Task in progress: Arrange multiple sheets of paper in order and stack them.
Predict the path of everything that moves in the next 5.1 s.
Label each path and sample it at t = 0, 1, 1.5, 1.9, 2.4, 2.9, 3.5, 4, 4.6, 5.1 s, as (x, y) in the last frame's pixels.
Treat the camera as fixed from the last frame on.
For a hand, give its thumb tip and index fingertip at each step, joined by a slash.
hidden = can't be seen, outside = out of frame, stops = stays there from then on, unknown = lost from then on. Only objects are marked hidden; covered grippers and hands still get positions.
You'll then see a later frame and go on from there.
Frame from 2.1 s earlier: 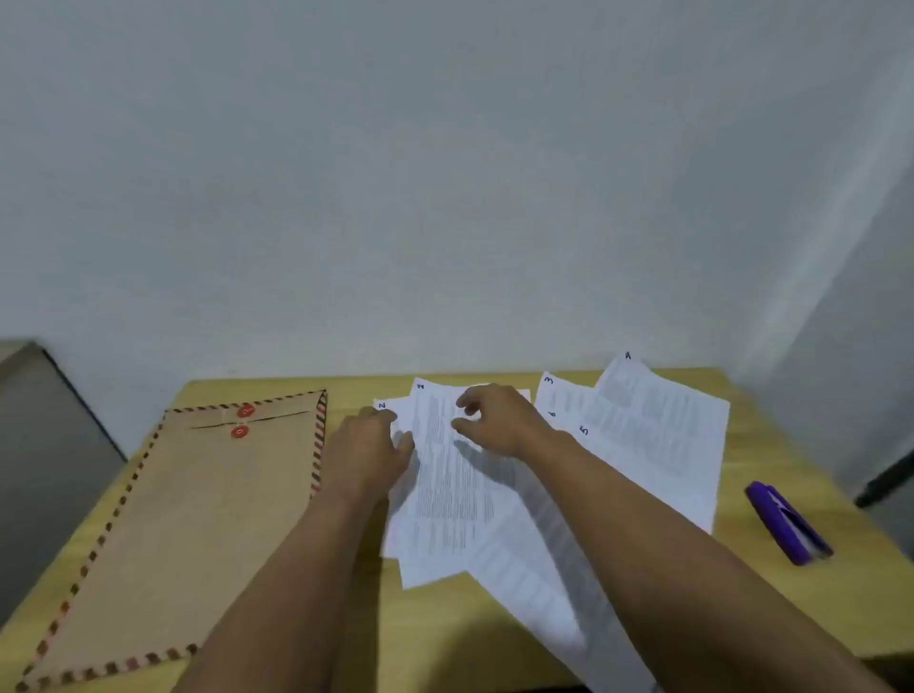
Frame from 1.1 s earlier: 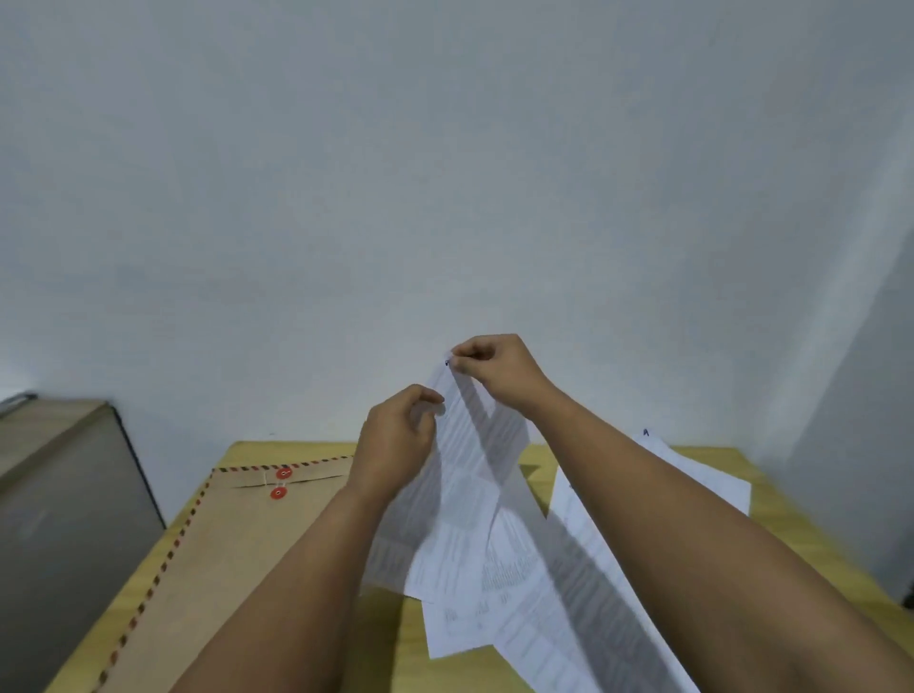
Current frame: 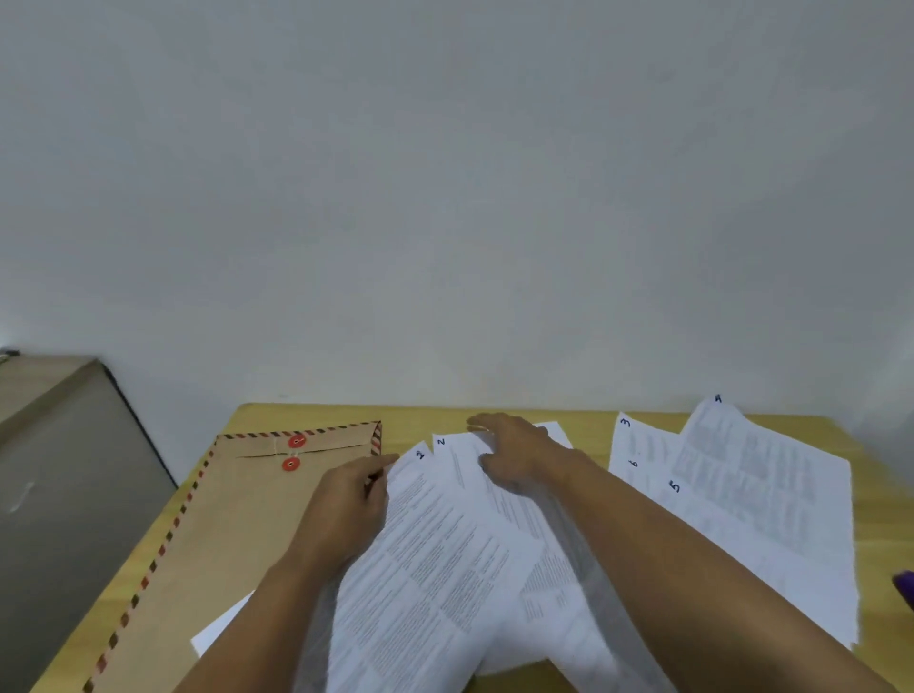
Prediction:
printed white paper sheet: (393, 593) (380, 588) (503, 657) (587, 677) (619, 653) (572, 654) (576, 575) (569, 553) (538, 525) (535, 521)
printed white paper sheet: (528, 536) (506, 451) hidden hidden hidden hidden hidden hidden hidden hidden
printed white paper sheet: (646, 447) (646, 447) (646, 447) (646, 447) (646, 447) (646, 447) (646, 447) (645, 453) (692, 434) (700, 344)
left hand: (379, 478)/(404, 457) (366, 421)/(394, 401) (487, 357)/(512, 316) (573, 393)/(552, 371) (598, 419)/(624, 373) (568, 486)/(595, 518) (562, 472)/(582, 455) (544, 473)/(575, 438) (526, 428)/(562, 407) (516, 387)/(545, 329)
right hand: (482, 461)/(470, 422) (483, 371)/(478, 385) (620, 350)/(585, 372) (721, 373)/(680, 395) (752, 398)/(712, 383) (677, 502)/(655, 457) (700, 442)/(678, 430) (639, 443)/(644, 430) (670, 330)/(653, 339) (727, 213)/(706, 234)

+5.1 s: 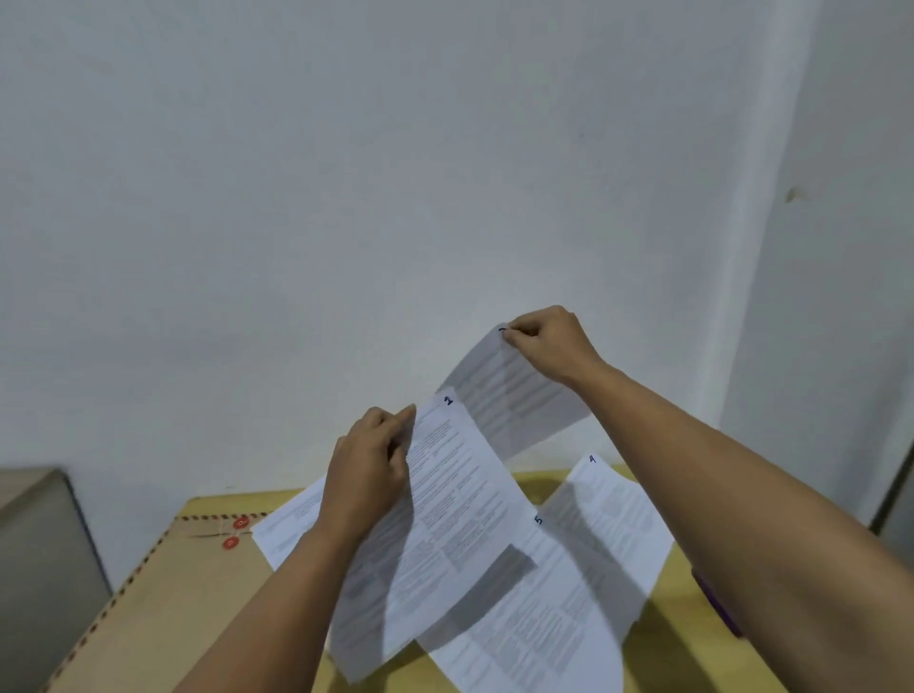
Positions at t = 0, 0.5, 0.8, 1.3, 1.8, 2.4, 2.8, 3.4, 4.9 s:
printed white paper sheet: (404, 529) (434, 542) (446, 559) (456, 570) (453, 582) (455, 563) (451, 573) (447, 563) (456, 593)
left hand: (394, 444)/(410, 405) (428, 432)/(441, 400) (436, 447)/(456, 411) (437, 463)/(459, 432) (446, 462)/(463, 438) (436, 468)/(438, 435) (445, 467)/(457, 452) (450, 459)/(457, 452) (447, 521)/(463, 501)
right hand: (506, 332)/(501, 343) (492, 390)/(479, 396) (491, 405)/(476, 419) (502, 410)/(479, 443) (495, 436)/(483, 436) (511, 465)/(505, 428) (504, 448)/(504, 435) (514, 444)/(519, 447) (583, 488)/(598, 460)

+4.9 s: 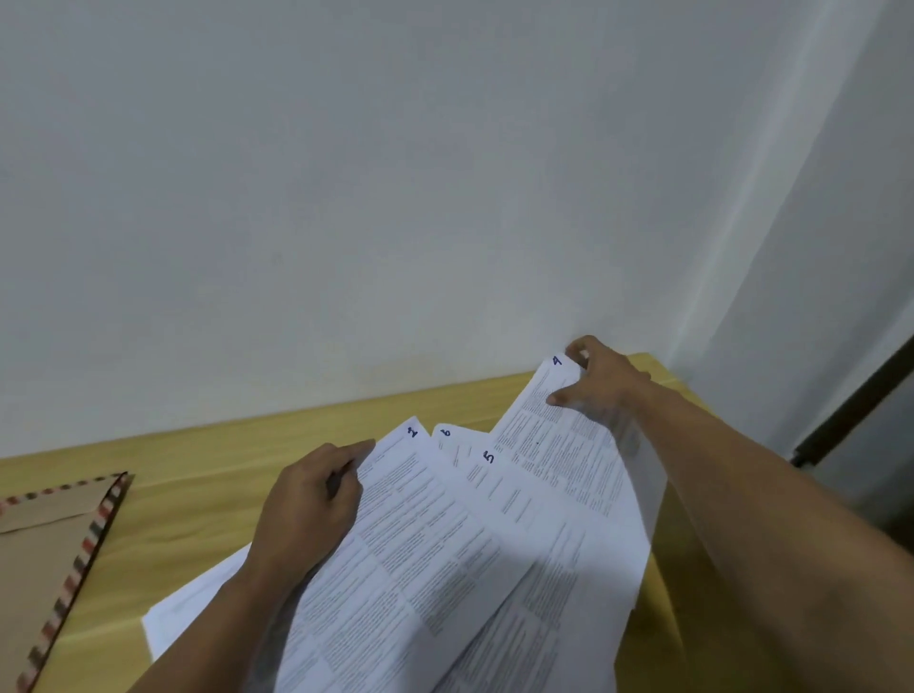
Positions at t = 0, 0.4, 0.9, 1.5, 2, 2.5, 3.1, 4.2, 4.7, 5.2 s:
printed white paper sheet: (364, 586) (361, 569) (316, 584) outside (293, 618) (251, 689) (294, 650) (242, 671) outside (305, 639)
printed white paper sheet: (574, 464) (583, 435) hidden hidden hidden hidden hidden hidden hidden hidden
printed white paper sheet: (536, 600) (536, 600) (536, 600) (536, 600) (536, 600) (536, 600) (504, 605) (501, 500) hidden hidden
left hand: (348, 476)/(372, 444) (341, 456)/(382, 420) (269, 399)/(314, 329) outside/(21, 118) (51, 394)/(73, 197) (200, 521)/(267, 501) (250, 526)/(301, 481) (152, 501)/(203, 419) (95, 479)/(154, 366) (204, 484)/(231, 388)
right hand: (548, 402)/(568, 361) (586, 323)/(571, 331) (604, 89)/(583, 104) (408, 123)/(382, 129) (419, 205)/(391, 207) (525, 474)/(521, 445) (502, 512)/(516, 456) (474, 367)/(456, 374) (422, 366)/(388, 389) (435, 402)/(413, 413)

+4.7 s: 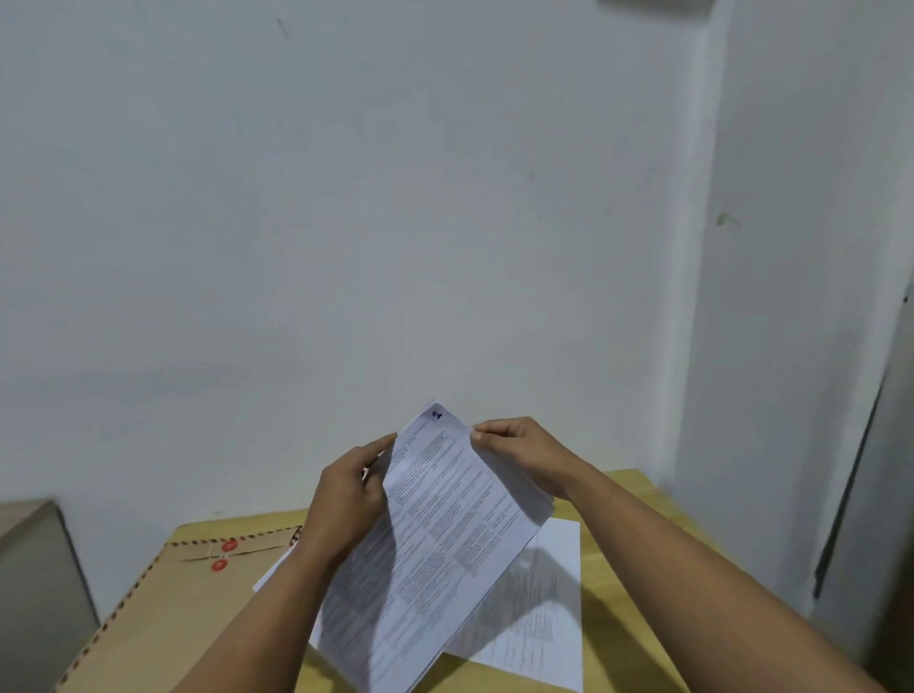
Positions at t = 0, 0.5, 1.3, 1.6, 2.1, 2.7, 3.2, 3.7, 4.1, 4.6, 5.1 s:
printed white paper sheet: (411, 546) (422, 565) (418, 610) (416, 596) (431, 547) (431, 529) (440, 521) (459, 507) (471, 521) (467, 526) (434, 552)
printed white paper sheet: (526, 607) (526, 607) (525, 593) (530, 573) (521, 458) hidden hidden hidden hidden hidden hidden
left hand: (378, 466)/(398, 433) (387, 490)/(398, 453) (389, 549)/(413, 518) (392, 535)/(421, 510) (406, 480)/(420, 450) (387, 468)/(401, 434) (396, 480)/(421, 479) (401, 489)/(421, 475) (405, 526)/(429, 521) (400, 540)/(426, 530) (400, 494)/(403, 509)
right hand: (474, 434)/(463, 444) (479, 462)/(470, 469) (496, 537)/(502, 515) (520, 496)/(513, 495) (498, 431)/(492, 434) (467, 425)/(463, 419) (474, 417)/(473, 395) (506, 474)/(502, 469) (524, 521)/(506, 514) (521, 541)/(499, 534) (526, 470)/(518, 463)

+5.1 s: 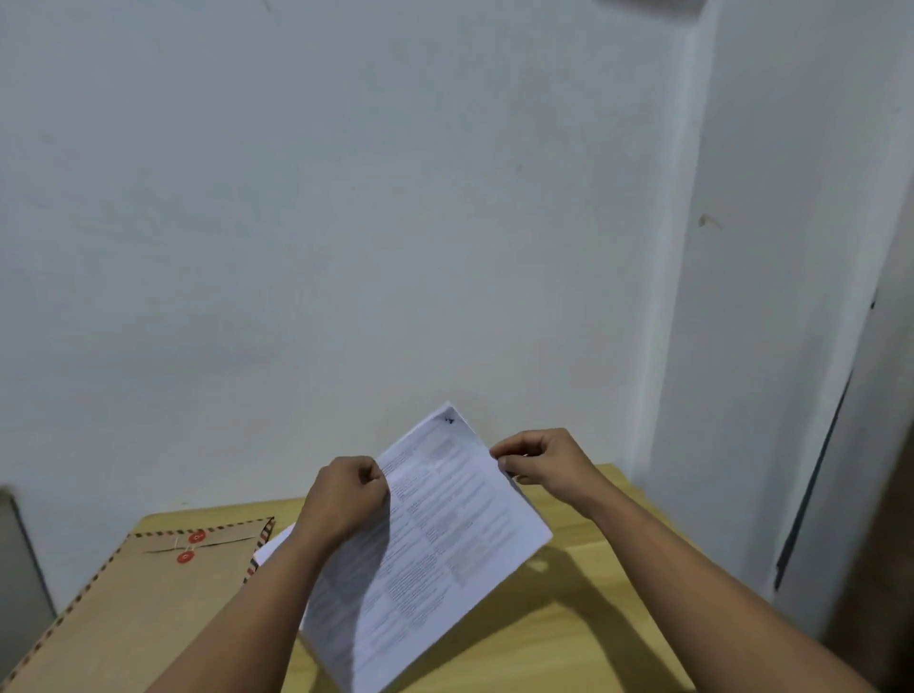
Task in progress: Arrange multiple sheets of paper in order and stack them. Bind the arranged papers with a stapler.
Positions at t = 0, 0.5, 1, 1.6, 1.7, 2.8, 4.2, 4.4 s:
printed white paper sheet: (407, 546) (423, 615) (426, 647) stops
purple stapler: (655, 581) (655, 581) (655, 581) (613, 568) (576, 551) (517, 553) (529, 550) (534, 555)
left hand: (375, 487)/(377, 502) (410, 550)/(416, 549) (437, 582)/(449, 563) (456, 582)/(448, 565) (455, 582)/(448, 563) stops
right hand: (503, 464)/(496, 457) (491, 533)/(484, 528) (522, 537)/(513, 533) (604, 577)/(609, 571) (568, 550)/(574, 544) (499, 574)/(504, 561) (508, 564)/(509, 551) (523, 583)/(521, 559)

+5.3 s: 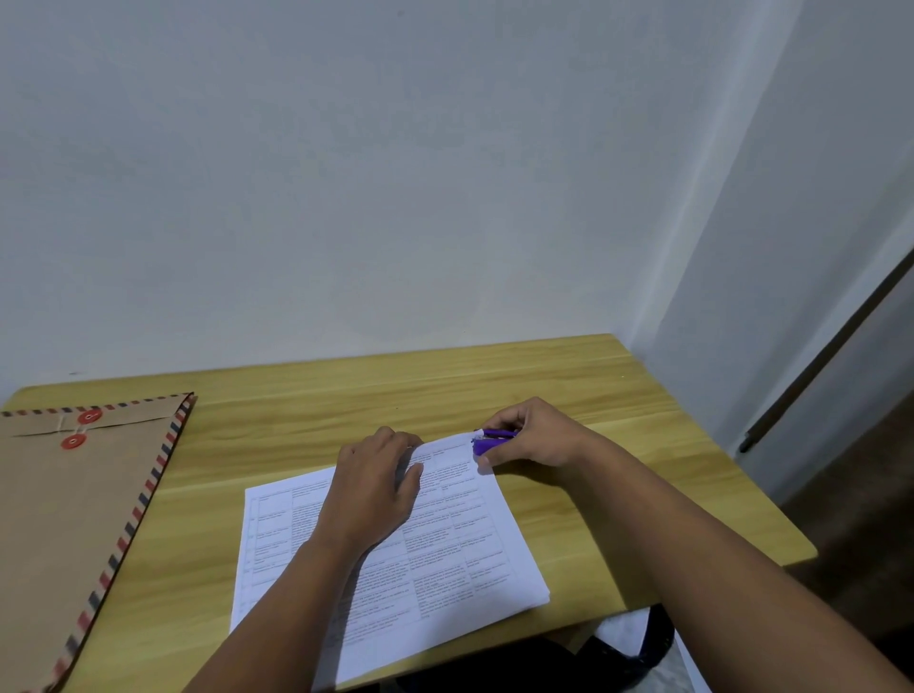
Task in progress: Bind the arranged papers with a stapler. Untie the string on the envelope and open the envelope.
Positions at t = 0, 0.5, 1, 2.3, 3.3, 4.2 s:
purple stapler: (496, 443) (495, 448) (495, 447) hidden (575, 441) (575, 441)
brown string-tie envelope with striped border: (64, 532) (64, 532) (64, 532) outside (134, 617) (180, 602)
left hand: (417, 468)/(420, 451) (416, 470)/(419, 456) (416, 471)/(423, 449) (20, 492)/(11, 462) (92, 515)/(87, 477) (106, 501)/(106, 466)
right hand: (480, 471)/(484, 451) (478, 471)/(487, 454) (484, 474)/(490, 453) (57, 495)/(98, 437) (163, 500)/(185, 467) (211, 444)/(222, 451)

